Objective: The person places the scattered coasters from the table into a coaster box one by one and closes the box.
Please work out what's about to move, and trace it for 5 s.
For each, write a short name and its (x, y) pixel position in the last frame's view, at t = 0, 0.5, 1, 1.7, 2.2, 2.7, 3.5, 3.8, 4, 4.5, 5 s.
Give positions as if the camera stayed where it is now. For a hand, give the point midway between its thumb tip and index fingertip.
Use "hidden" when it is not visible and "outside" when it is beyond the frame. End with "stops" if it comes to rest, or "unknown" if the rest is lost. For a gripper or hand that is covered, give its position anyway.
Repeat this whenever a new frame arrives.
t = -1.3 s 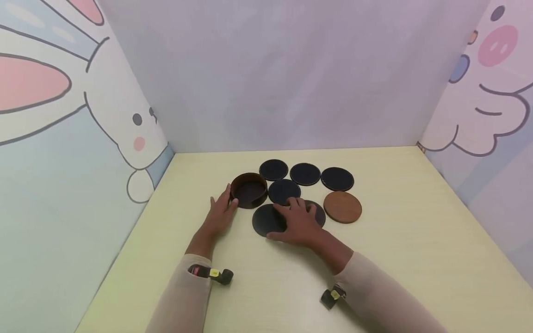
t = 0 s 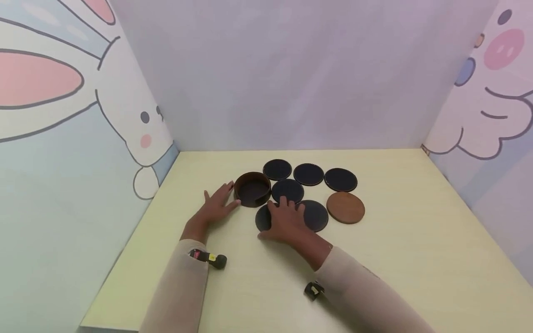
black round coaster: (271, 218) (271, 218) (271, 219) (270, 221) (269, 223) (270, 223) (269, 219) (265, 209) (260, 203) (255, 188) (254, 183)
right hand: (262, 220) (261, 221) (260, 223) (258, 227) (258, 227) (259, 228) (259, 221) (256, 210) (253, 204) (247, 189) (245, 182)

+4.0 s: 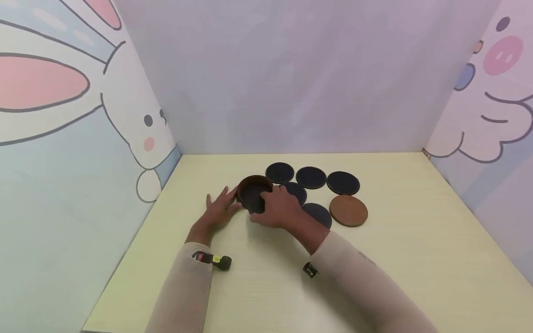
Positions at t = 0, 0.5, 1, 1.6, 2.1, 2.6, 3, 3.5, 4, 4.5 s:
black round coaster: (264, 205) (258, 191) (257, 186) (254, 189) (254, 189) (256, 195) stops
right hand: (257, 207) (250, 192) (248, 185) (246, 189) (245, 189) (250, 184) (262, 177) (276, 175) (281, 185) (280, 194)

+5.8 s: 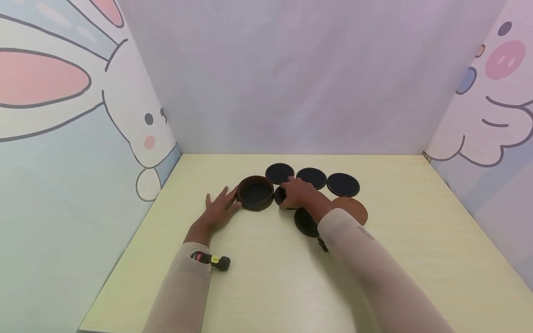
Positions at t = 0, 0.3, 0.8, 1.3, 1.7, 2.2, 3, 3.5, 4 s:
black round coaster: (290, 196) (290, 196) (289, 195) (289, 196) (289, 196) (289, 194) (291, 188) (289, 184) (279, 179)
right hand: (280, 197) (280, 197) (278, 197) (279, 196) (279, 196) (279, 194) (281, 189) (278, 182) (270, 176)

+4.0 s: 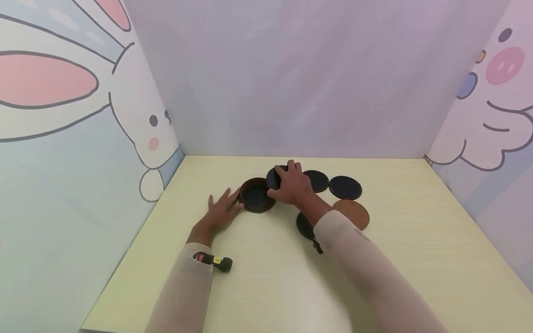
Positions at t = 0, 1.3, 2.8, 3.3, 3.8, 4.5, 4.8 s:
black round coaster: (282, 180) (261, 188) (257, 192) stops
right hand: (273, 178) (253, 187) (249, 190) (260, 184) (275, 179) (288, 198) (293, 213)

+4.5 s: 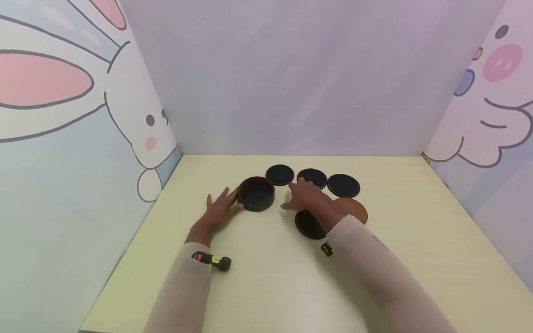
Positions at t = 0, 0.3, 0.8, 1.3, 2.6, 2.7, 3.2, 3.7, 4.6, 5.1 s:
black round coaster: (312, 223) (312, 223) (312, 223) (312, 223) (309, 222) (309, 222) (309, 220) (308, 214) (295, 199) (290, 194)
right hand: (287, 196) (292, 211) (301, 222) (306, 228) (304, 226) (304, 225) (302, 225) (300, 217) (289, 202) (286, 198)

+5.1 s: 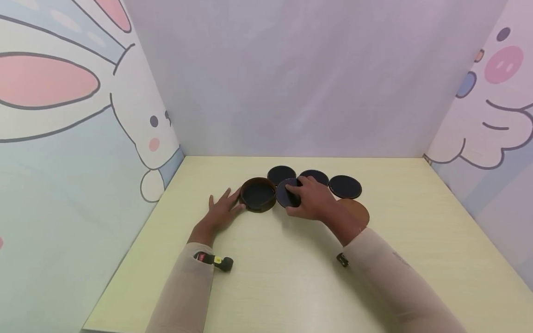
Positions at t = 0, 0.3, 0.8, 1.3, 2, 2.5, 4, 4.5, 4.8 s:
black round coaster: (292, 193) (286, 191) (277, 188) (269, 188) (261, 189) (257, 190) stops
right hand: (288, 198) (281, 195) (273, 192) (264, 190) (255, 190) (252, 191) (254, 187) (272, 173) (284, 171)

